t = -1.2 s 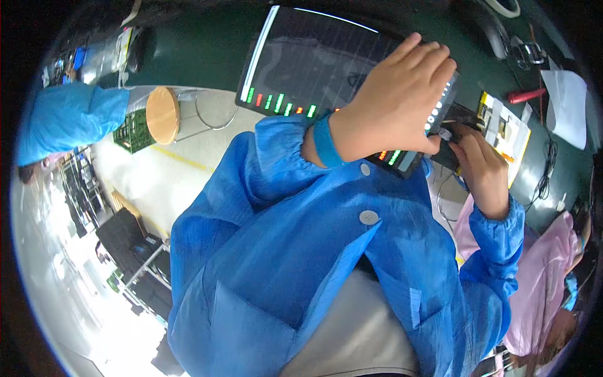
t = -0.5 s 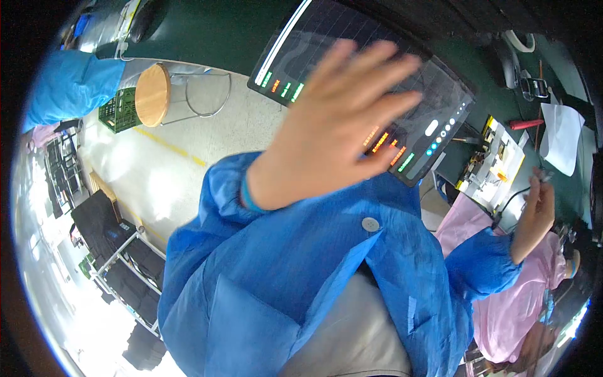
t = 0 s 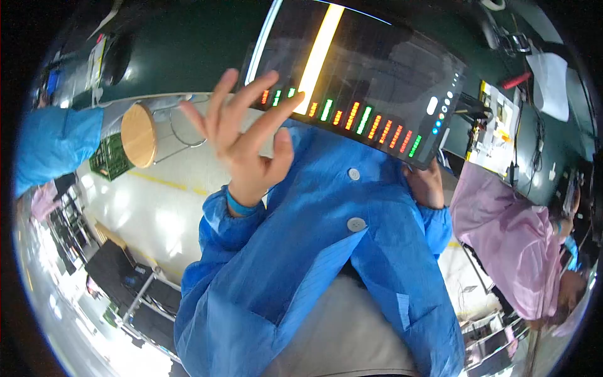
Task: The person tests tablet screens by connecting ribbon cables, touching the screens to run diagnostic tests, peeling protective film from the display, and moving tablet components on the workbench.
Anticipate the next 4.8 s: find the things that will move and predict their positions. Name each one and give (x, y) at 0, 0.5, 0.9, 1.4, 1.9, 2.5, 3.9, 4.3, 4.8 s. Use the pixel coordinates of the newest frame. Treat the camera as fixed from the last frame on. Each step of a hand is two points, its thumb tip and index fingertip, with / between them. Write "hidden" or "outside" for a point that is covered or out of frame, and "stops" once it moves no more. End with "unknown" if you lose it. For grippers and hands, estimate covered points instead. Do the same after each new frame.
grey cable with metal plug: (531, 178) (511, 222) (459, 128) (451, 128) (449, 122) (428, 110) (469, 131) (447, 121) (438, 121)
left hand: (280, 122)/(298, 101) (235, 49)/(247, 16) (268, 17)/outside (287, 23)/(277, 0) (283, 30)/(272, 1) (410, 88)/(418, 26) (414, 97)/outside (266, 16)/outside (269, 24)/(261, 1)
right hand: (418, 169)/(412, 147) (504, 223)/(500, 214) (459, 140)/(470, 139) (459, 141)/(467, 141) (457, 133)/(462, 130) (434, 123)/(440, 109) (478, 141)/(464, 153) (450, 134)/(457, 134) (445, 133)/(452, 129)

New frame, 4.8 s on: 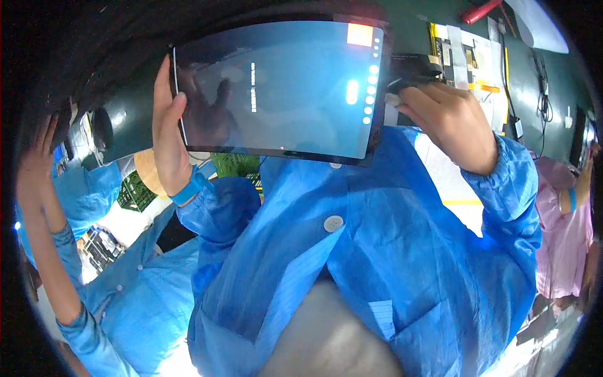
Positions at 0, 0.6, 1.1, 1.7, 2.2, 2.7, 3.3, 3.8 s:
grey cable with metal plug: (393, 99) (395, 100) (393, 102) (475, 122) hidden hidden hidden hidden
left hand: (178, 89)/(171, 58) (384, 106)/(358, 15) (376, 103)/(364, 10) (350, 133)/(338, 4) (358, 170)/(395, 137) (370, 149)/(385, 129) (376, 116)/(387, 96) (444, 85)/(461, 71)
right hand: (405, 111)/(412, 104) (406, 114)/(410, 101) (415, 113)/(410, 99) (465, 127)/(473, 124) (493, 152)/(493, 153) (486, 43)/(467, 39) (457, 65)/(447, 68) (486, 79)/(477, 70)

